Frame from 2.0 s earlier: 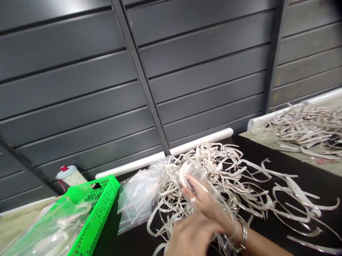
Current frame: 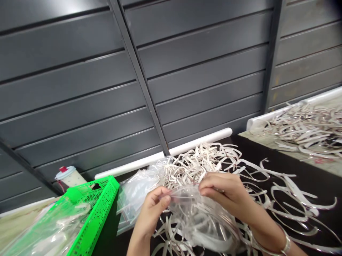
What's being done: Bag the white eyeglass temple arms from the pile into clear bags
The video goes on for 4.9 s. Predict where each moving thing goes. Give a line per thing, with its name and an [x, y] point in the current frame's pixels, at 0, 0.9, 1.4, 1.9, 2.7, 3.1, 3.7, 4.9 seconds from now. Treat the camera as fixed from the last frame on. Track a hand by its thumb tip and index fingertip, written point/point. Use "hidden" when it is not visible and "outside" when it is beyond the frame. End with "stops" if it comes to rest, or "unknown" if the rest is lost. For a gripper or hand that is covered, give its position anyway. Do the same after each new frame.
clear zip bag: [202, 217] [182, 189] [189, 177] [181, 184] [175, 186] [183, 190] [183, 209] [191, 197]
bunch of white temple arms: [204, 224] [187, 198] [190, 184] [184, 193] [175, 187] [184, 191] [186, 212] [200, 206]
left hand: [171, 196]/[172, 197] [155, 184]/[160, 178] [179, 199]/[182, 204] [165, 185]/[165, 192] [166, 187]/[161, 177] [164, 188]/[162, 197] [178, 196]/[179, 207] [171, 193]/[183, 193]
right hand: [199, 190]/[200, 197] [188, 171]/[187, 182] [205, 155]/[202, 160] [195, 164]/[193, 172] [185, 182]/[187, 189] [200, 190]/[203, 196] [181, 196]/[182, 204] [198, 167]/[199, 170]

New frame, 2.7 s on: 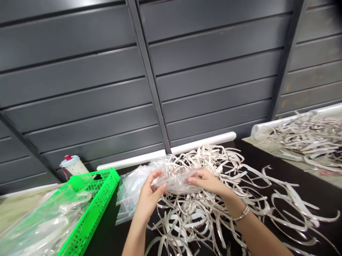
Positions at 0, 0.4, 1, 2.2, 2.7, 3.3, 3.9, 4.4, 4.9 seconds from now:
clear zip bag: [176, 183] [184, 187] [183, 206] [194, 194] [81, 197] [49, 227] stops
bunch of white temple arms: [176, 185] [185, 189] [185, 209] [200, 205] [90, 203] outside hidden hidden hidden
left hand: [168, 183]/[163, 173] [166, 184]/[164, 192] [179, 193]/[179, 203] [174, 189]/[185, 190] [67, 200]/[76, 197] outside [157, 209]/[160, 206] [161, 210]/[163, 211] [160, 209]/[165, 212]
right hand: [187, 180]/[188, 187] [201, 189]/[204, 196] [182, 193]/[183, 201] [201, 167]/[202, 170] unknown

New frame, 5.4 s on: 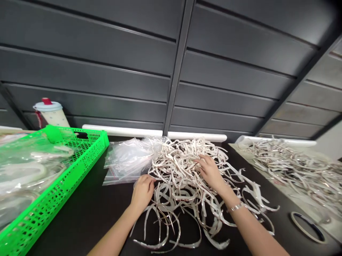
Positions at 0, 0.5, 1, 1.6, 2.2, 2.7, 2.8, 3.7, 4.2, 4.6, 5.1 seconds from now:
tangled pile of white temple arms: [187, 173] [187, 173] [187, 173] [187, 173] [189, 169] [191, 160] [192, 151] [198, 165] [193, 161] [200, 148] [197, 155]
single white temple arm: hidden [202, 155] [172, 155] hidden hidden hidden hidden hidden hidden hidden hidden
left hand: [152, 182]/[157, 183] [150, 181]/[154, 178] [176, 156]/[176, 160] [181, 171]/[180, 172] [175, 174]/[176, 158] [184, 148]/[183, 147] [183, 143]/[183, 142] [192, 178]/[188, 150] [178, 182]/[188, 175] [190, 137]/[192, 134] [180, 163]/[179, 146]
right hand: [198, 168]/[193, 164] [201, 159]/[203, 166] [177, 171]/[177, 176] [207, 146]/[204, 150] [204, 169]/[201, 154] [205, 149]/[201, 146] [208, 142]/[205, 140] [212, 158]/[207, 141] [204, 176]/[198, 168] [216, 137]/[216, 132] [228, 154]/[225, 138]

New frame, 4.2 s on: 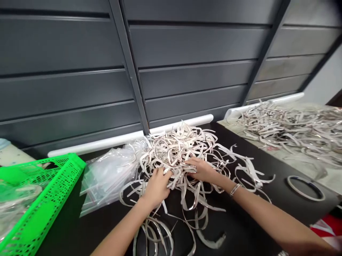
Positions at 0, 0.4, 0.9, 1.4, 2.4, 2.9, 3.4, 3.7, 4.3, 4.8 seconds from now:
tangled pile of white temple arms: [179, 156] [179, 143] [179, 151] [179, 151] [181, 154] [182, 155] [175, 155] stops
small bunch of white temple arms: hidden hidden hidden hidden hidden hidden hidden [179, 185] [147, 158] [148, 160]
left hand: [163, 188]/[173, 176] [160, 137]/[163, 131] [155, 170]/[152, 149] unknown
right hand: [190, 171]/[182, 165] [188, 127]/[190, 121] [207, 142]/[203, 124] [239, 193]/[230, 172] [172, 136]/[174, 130] [213, 189]/[207, 161] [197, 183]/[194, 180] [193, 172]/[194, 175] [175, 137]/[173, 142] [169, 160]/[166, 149]

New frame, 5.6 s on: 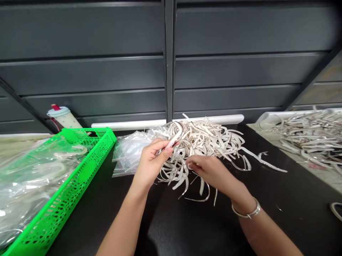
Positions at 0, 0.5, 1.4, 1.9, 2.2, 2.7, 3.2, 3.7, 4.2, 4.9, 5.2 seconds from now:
small bunch of white temple arms: [175, 135] [190, 157] [163, 146] [167, 139] [180, 137] [194, 147] [169, 133] [171, 133] [183, 138] [183, 138] [173, 134]
single white temple arm: hidden hidden hidden [180, 155] [199, 147] [198, 143] hidden hidden hidden hidden hidden
single white temple arm: hidden hidden hidden hidden hidden hidden hidden [185, 157] [202, 143] hidden hidden
left hand: [173, 148]/[178, 143] [187, 160]/[189, 164] [161, 136]/[163, 143] [168, 139]/[171, 146] [178, 146]/[185, 150] [193, 159]/[197, 161] [172, 148]/[175, 140] [173, 145]/[176, 139] [182, 150]/[187, 144] [185, 153]/[188, 148] [174, 147]/[177, 141]
right hand: [190, 163]/[185, 166] [201, 142]/[194, 147] [188, 160]/[191, 165] [182, 152]/[186, 159] [195, 156]/[202, 166] [191, 158]/[193, 170] [195, 159]/[196, 168] [186, 152]/[189, 162] [201, 160]/[192, 159] [208, 145]/[199, 142] [211, 142]/[207, 147]

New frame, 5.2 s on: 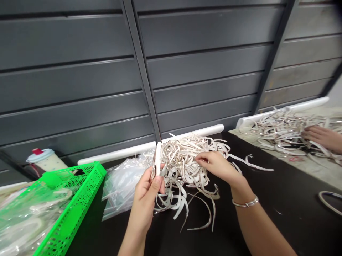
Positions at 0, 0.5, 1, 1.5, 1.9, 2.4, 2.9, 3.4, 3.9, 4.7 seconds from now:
small bunch of white temple arms: [158, 161] [160, 160] [159, 160] [173, 171] [148, 161] [146, 164] [147, 164] [142, 165] [136, 168] [151, 164]
single white temple arm: hidden hidden hidden hidden hidden hidden hidden hidden [172, 181] [164, 163]
left hand: [159, 174]/[163, 166] [161, 174]/[165, 167] [160, 174]/[164, 167] [177, 178]/[174, 177] [154, 167]/[152, 170] [147, 165]/[145, 167] [149, 165]/[147, 168] [143, 166]/[143, 164] [138, 165]/[140, 164] [160, 172]/[165, 170]
right hand: [198, 159]/[195, 164] [184, 172]/[187, 176] [189, 153]/[196, 159] [180, 162]/[182, 171] [202, 141]/[200, 149] [185, 156]/[190, 160] [170, 183]/[171, 180] [175, 175]/[175, 178] [178, 180]/[175, 181] [170, 186]/[172, 189]

